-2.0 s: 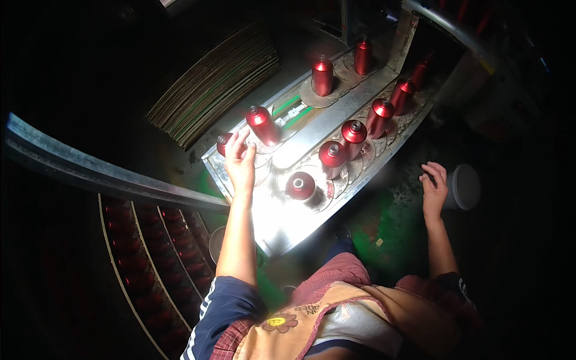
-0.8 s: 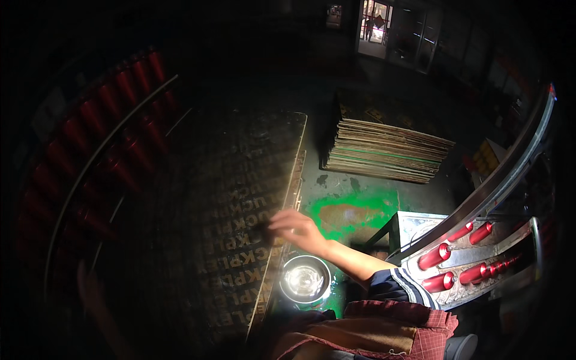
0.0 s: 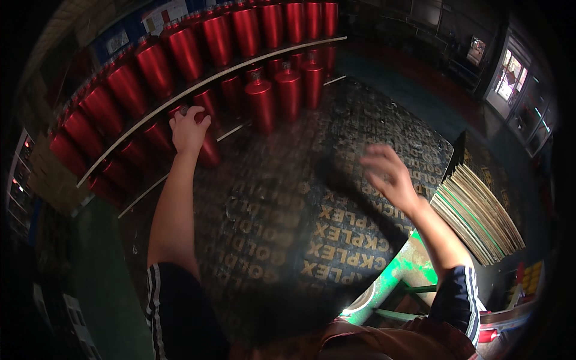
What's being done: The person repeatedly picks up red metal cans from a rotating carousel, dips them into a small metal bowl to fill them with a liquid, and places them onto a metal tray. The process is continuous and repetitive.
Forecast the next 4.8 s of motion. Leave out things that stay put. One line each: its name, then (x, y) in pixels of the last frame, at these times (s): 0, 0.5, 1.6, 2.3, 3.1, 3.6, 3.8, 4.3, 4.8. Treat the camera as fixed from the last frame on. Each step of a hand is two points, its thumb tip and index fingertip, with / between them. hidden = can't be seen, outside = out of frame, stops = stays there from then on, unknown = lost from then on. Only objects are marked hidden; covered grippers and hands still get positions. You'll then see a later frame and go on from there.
red metal can: (204, 144) (201, 137) (227, 147) (166, 247) outside outside outside outside (336, 274)
red metal can: (260, 104) (260, 104) (242, 111) (203, 192) (193, 340) stops
red metal can: (288, 92) (268, 92) (300, 88) (321, 156) (262, 333) stops
red metal can: (312, 84) (312, 84) (324, 109) (379, 190) (341, 314) (332, 284) (363, 304) (413, 314) (411, 303)
left hand: (207, 120)/(201, 104) (201, 100)/(203, 88) (235, 90)/(233, 87) (169, 172)/(172, 154) (118, 313)/(115, 291) (149, 337)/(132, 321) (142, 347)/(124, 334) outside/(312, 356) (328, 270)/(344, 273)
right hand: (370, 174)/(363, 159) (267, 80)/(265, 77) (295, 67)/(301, 71) (339, 125)/(338, 114) (297, 244)/(292, 230) (315, 260)/(305, 228) (363, 281)/(378, 249) (425, 311)/(409, 304) (412, 300)/(397, 291)

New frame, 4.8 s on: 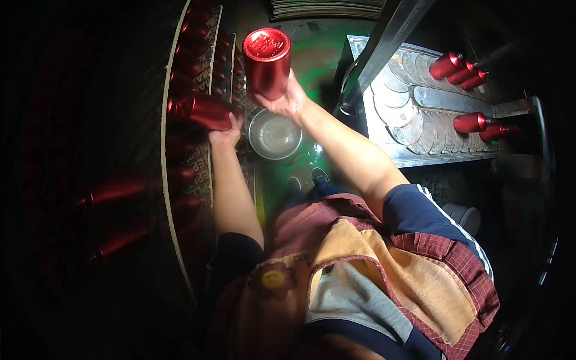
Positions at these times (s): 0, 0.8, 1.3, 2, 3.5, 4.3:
red metal can: (203, 110) (388, 119) (410, 127) (410, 127) (410, 127) hidden
red metal can: (119, 243) (119, 243) (119, 243) (92, 191) (200, 130) (372, 66)
red metal can: (117, 192) (117, 192) (117, 192) (90, 163) (208, 123) (448, 141)
red metal can: (267, 63) (446, 134) (440, 132) (440, 132) (440, 132) hidden
left hand: (211, 114)/(224, 105) (381, 117)/(381, 102) (368, 139)/(374, 131) (104, 184)/(91, 178) (202, 130)/(212, 124) (368, 55)/(367, 41)
right hand: (282, 63)/(257, 69) (441, 131)/(449, 122) (430, 130)/(433, 120) (105, 165)/(93, 161) (258, 97)/(247, 96) (441, 136)/(448, 129)

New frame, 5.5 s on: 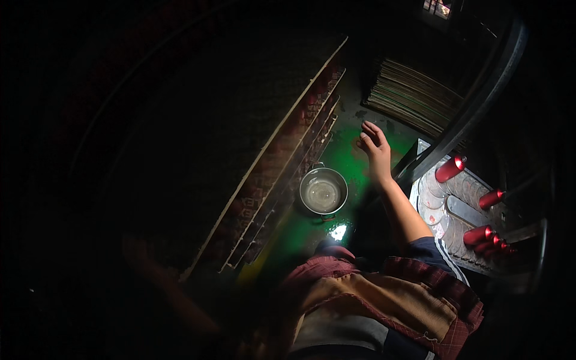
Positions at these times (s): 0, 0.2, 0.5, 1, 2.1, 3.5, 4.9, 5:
black plywood board with gold lettering: (198, 144) (198, 144) (212, 120) (191, 124) (185, 156) (334, 198) (300, 225) (304, 230)
left hand: (140, 248)/(133, 237) (126, 242)/(125, 237) (130, 225)/(132, 229) (126, 234)/(125, 240) (246, 257)/(247, 258) (336, 146)/(335, 148) (280, 171)/(283, 172) (283, 178)/(287, 179)
right hand: (364, 135)/(365, 124) (331, 93)/(334, 91) (320, 80)/(318, 81) (333, 85)/(332, 92) (192, 73)/(189, 82) (291, 185)/(295, 179) (233, 219)/(234, 220) (237, 228)/(237, 229)

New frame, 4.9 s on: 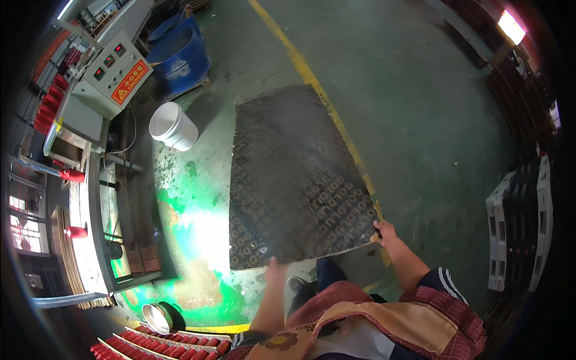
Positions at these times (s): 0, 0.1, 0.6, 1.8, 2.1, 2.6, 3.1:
black plywood board with gold lettering: (292, 175) (291, 169) (299, 164) (299, 164) hidden hidden hidden
red metal can: hidden hidden hidden outside outside outside (118, 346)
left hand: (279, 261)/(277, 259) (281, 250)/(278, 248) (290, 250)/(287, 250) outside outside outside outside
right hand: (374, 224)/(373, 223) (373, 210)/(374, 210) (370, 221)/(371, 218) (171, 323)/(167, 321) outside outside (105, 338)/(106, 336)

